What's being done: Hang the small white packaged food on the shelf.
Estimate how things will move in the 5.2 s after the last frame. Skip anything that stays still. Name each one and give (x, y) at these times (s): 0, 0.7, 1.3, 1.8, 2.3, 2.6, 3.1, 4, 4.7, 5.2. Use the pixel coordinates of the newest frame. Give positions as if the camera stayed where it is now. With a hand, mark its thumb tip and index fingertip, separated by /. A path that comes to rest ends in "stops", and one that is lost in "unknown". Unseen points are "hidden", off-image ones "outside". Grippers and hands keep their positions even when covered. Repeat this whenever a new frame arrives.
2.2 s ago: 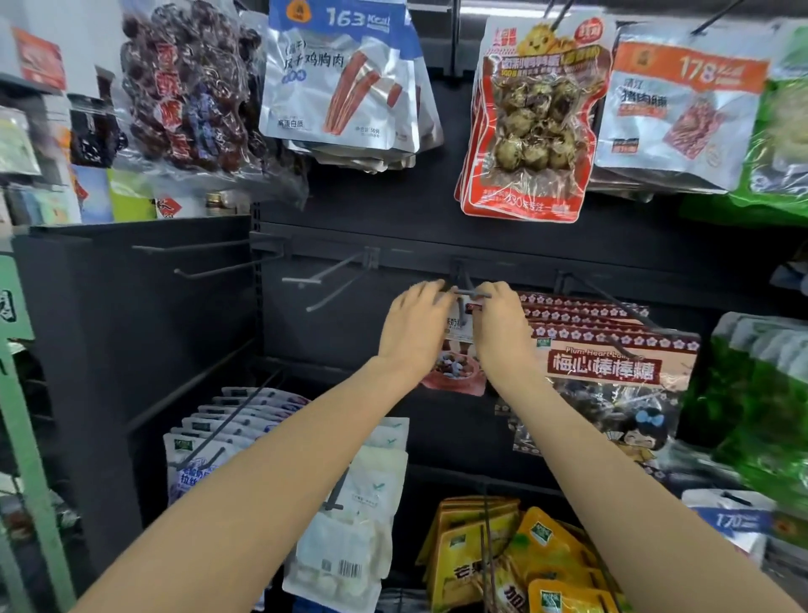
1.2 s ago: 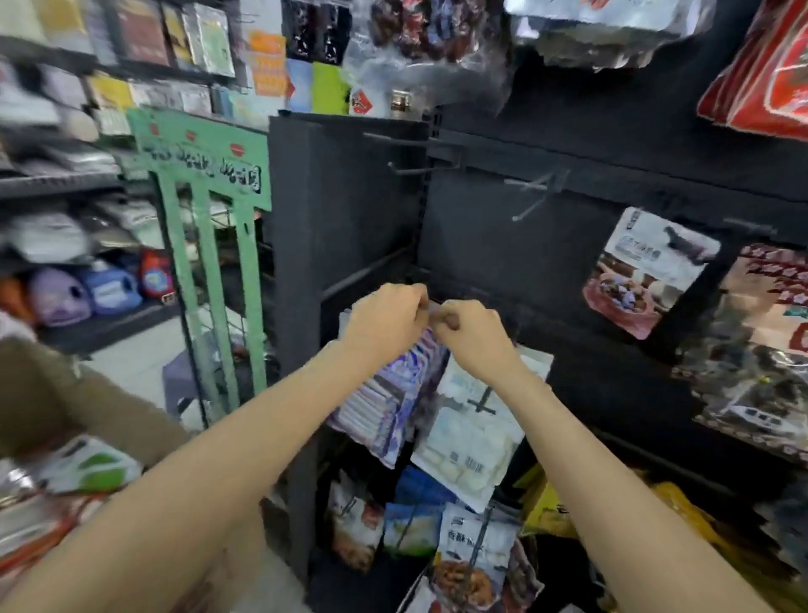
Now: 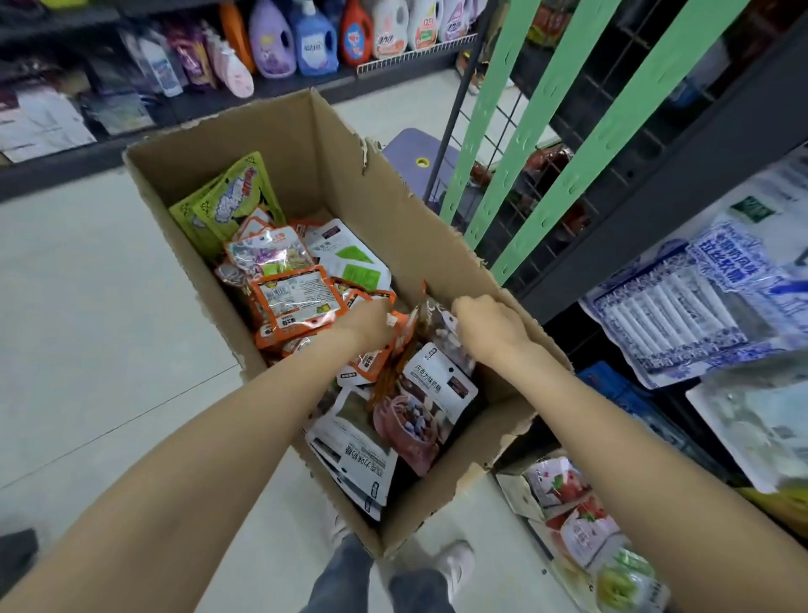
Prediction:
white chocolate candy pouch: (423, 404) (430, 395) (435, 296) outside hidden hidden hidden hidden hidden hidden
left hand: (396, 326)/(391, 307) (415, 369)/(408, 373) (424, 273)/(420, 271) outside/(780, 3) unknown
right hand: (475, 320)/(464, 323) (491, 332)/(480, 340) (469, 230)/(454, 245) outside unknown

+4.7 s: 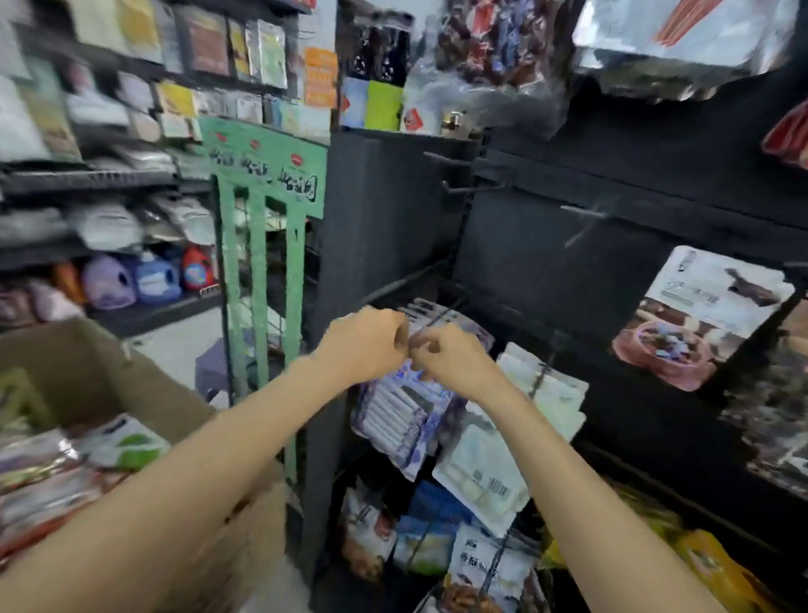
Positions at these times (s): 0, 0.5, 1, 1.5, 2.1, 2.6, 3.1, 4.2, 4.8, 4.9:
white chocolate candy pouch: outside outside outside outside (100, 563) (88, 449) (170, 328) (728, 362) (707, 320) (706, 318)
left hand: (403, 343)/(404, 345) (103, 488)/(102, 495) (93, 587)/(130, 510) (20, 578)/(56, 539) (77, 522)/(106, 501) (86, 440)/(77, 444) (230, 302)/(233, 289) (716, 276)/(710, 277) (670, 272)/(700, 246) (662, 281)/(701, 244)
right hand: (422, 355)/(408, 363) (144, 474)/(152, 489) (118, 594)/(168, 510) outside/(98, 568) (121, 536)/(118, 538) (149, 443)/(151, 439) (240, 297)/(241, 304) (760, 294)/(750, 300) (740, 296)/(740, 269) (735, 298)/(743, 265)

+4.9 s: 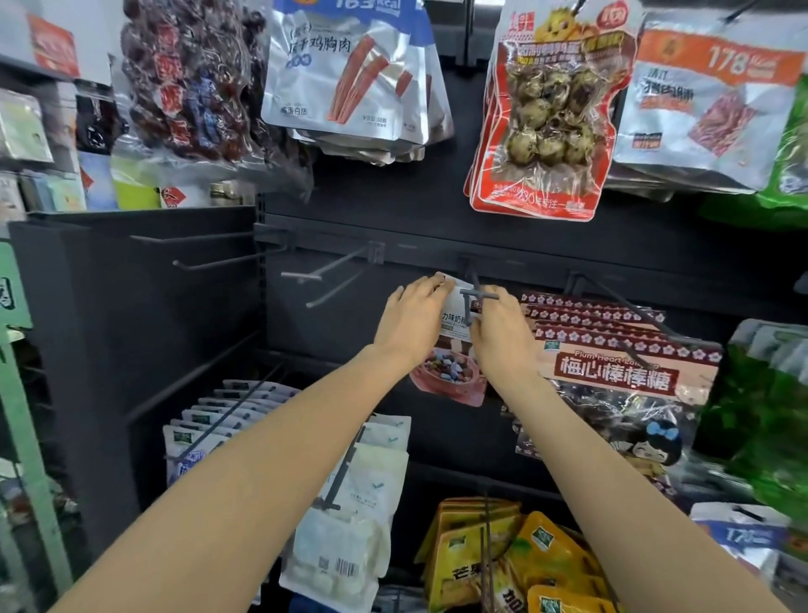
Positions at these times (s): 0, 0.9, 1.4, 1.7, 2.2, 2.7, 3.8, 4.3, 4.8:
white chocolate candy pouch: (454, 341) (465, 318) stops
white chocolate candy pouch: outside outside outside outside outside outside (41, 463) (399, 397) (460, 379)
left hand: (430, 312)/(450, 275) (83, 543)/(85, 549) outside outside outside outside (48, 397)/(47, 387) (407, 323)/(407, 326) (462, 303)/(467, 301)
right hand: (479, 316)/(479, 287) (118, 515)/(105, 519) outside outside outside outside (68, 399)/(69, 412) (418, 323)/(418, 325) (487, 308)/(483, 317)

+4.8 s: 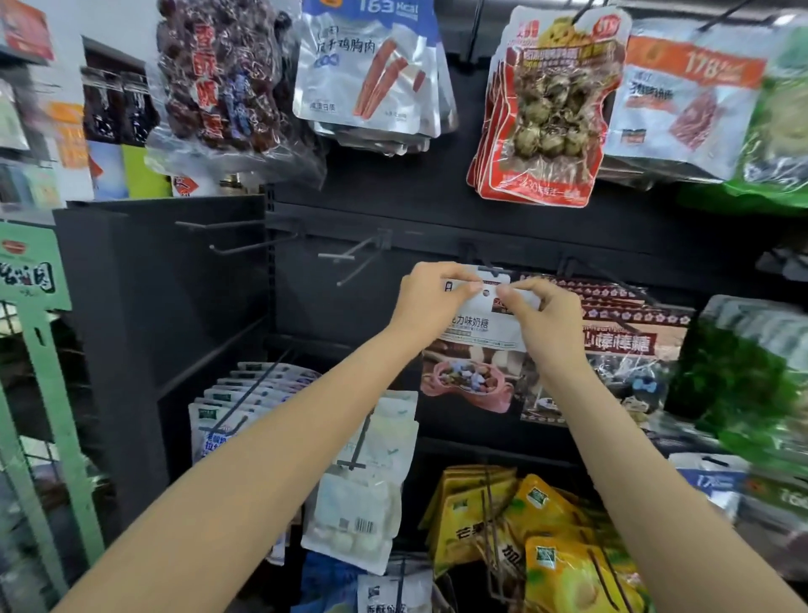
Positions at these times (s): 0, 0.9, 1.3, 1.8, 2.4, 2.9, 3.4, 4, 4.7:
white chocolate candy pouch: (476, 346) (466, 320) (467, 298) stops
white chocolate candy pouch: hidden hidden hidden hidden outside outside outside (285, 382) (473, 353)
left hand: (477, 280)/(480, 279) (442, 312)/(462, 261) (400, 318)/(411, 300) outside outside outside outside (287, 312)/(291, 318) (473, 287)/(477, 289)
right hand: (498, 284)/(494, 292) (481, 309)/(483, 287) (428, 342)/(421, 337) (55, 566)/(43, 586) outside outside outside (309, 317)/(306, 322) (501, 293)/(496, 297)

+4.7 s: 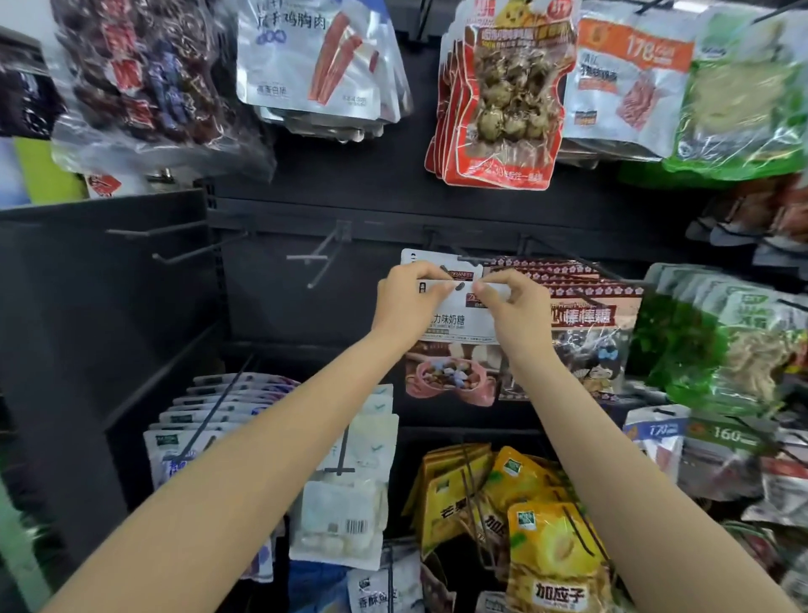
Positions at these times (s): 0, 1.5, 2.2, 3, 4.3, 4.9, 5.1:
white chocolate candy pouch: (454, 343) hidden hidden hidden (444, 262) hidden hidden
white chocolate candy pouch: outside outside outside outside (454, 339) (448, 316) (444, 313)
left hand: (449, 277)/(453, 278) outside outside outside (457, 274)/(458, 277) (419, 288)/(436, 260) (419, 296)/(434, 252)
right hand: (477, 280)/(473, 284) outside outside outside (476, 278)/(470, 284) (470, 300)/(465, 280) (461, 312)/(464, 279)

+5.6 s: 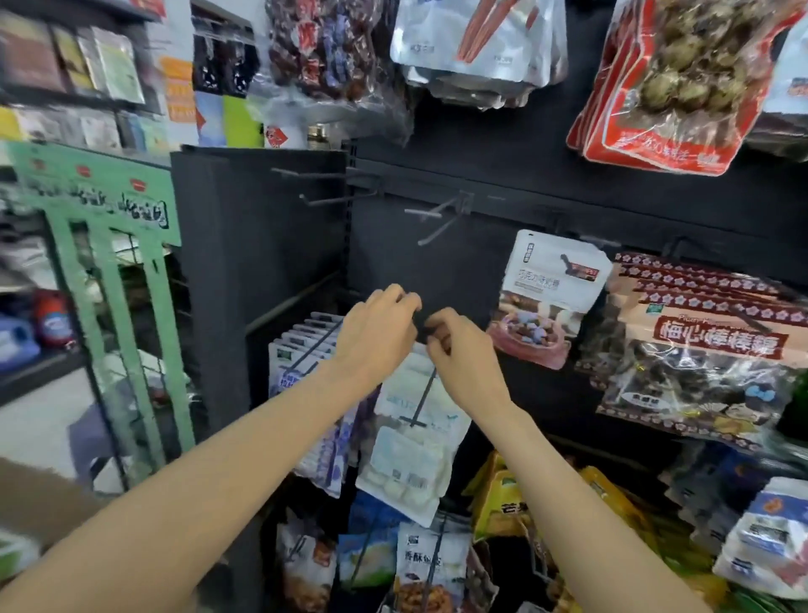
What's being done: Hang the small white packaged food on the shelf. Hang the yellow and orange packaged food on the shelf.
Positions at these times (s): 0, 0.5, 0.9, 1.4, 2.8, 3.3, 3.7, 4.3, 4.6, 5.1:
yellow-green Kuromi snack pouch: outside outside outside outside outside outside (231, 320) (384, 303) (388, 304) (416, 288)
left hand: (407, 318)/(414, 304) outside outside outside outside outside (281, 241)/(287, 244) (414, 240)/(417, 235) (416, 242)/(419, 238) (394, 265)/(412, 220)
right hand: (432, 334)/(426, 323) (28, 528)/(18, 527) outside outside outside outside (301, 247)/(292, 252) (435, 239)/(424, 238) (436, 243)/(427, 240) (448, 249)/(443, 234)

